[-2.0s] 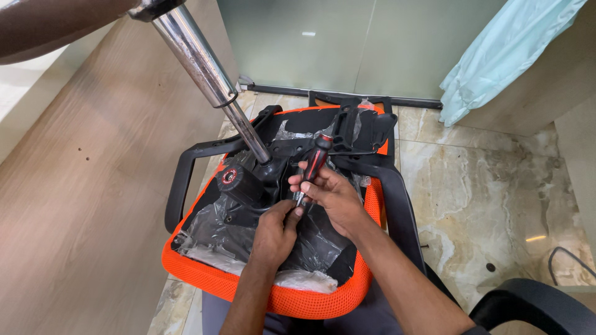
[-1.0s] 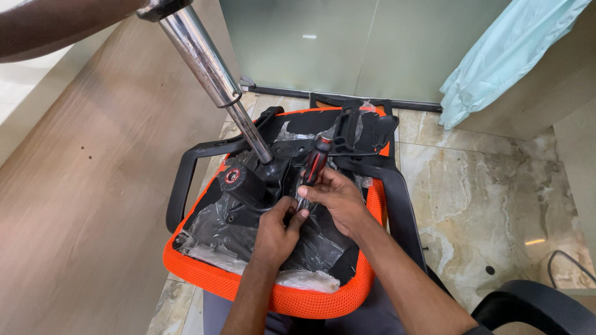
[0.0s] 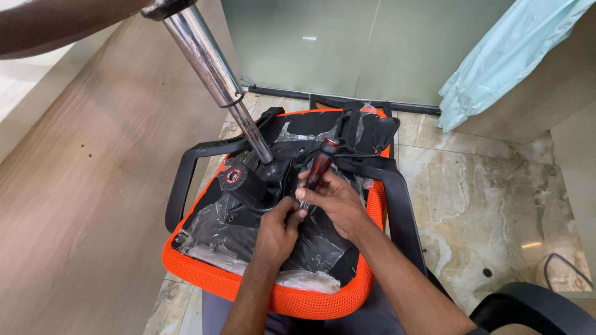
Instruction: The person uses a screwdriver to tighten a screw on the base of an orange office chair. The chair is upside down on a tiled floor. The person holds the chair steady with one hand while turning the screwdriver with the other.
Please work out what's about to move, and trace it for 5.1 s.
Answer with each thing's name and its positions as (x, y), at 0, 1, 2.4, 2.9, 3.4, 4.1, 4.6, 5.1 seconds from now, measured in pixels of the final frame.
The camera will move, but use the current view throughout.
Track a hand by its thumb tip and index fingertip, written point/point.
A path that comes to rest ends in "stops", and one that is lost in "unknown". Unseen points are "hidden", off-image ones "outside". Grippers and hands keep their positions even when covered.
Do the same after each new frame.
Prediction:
red and black screwdriver: (316, 174) (303, 170) (306, 172) (315, 175) (313, 173) (308, 173) (320, 175) (310, 175)

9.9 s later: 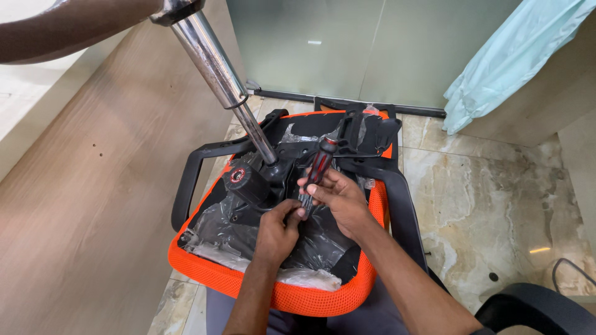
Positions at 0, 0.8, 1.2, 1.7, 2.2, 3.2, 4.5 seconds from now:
right hand: (310, 189)/(309, 172) (296, 191)/(301, 179) (296, 195)/(304, 178) (301, 194)/(302, 175) (303, 191)/(303, 172) (301, 195)/(304, 180) (309, 186)/(306, 173)

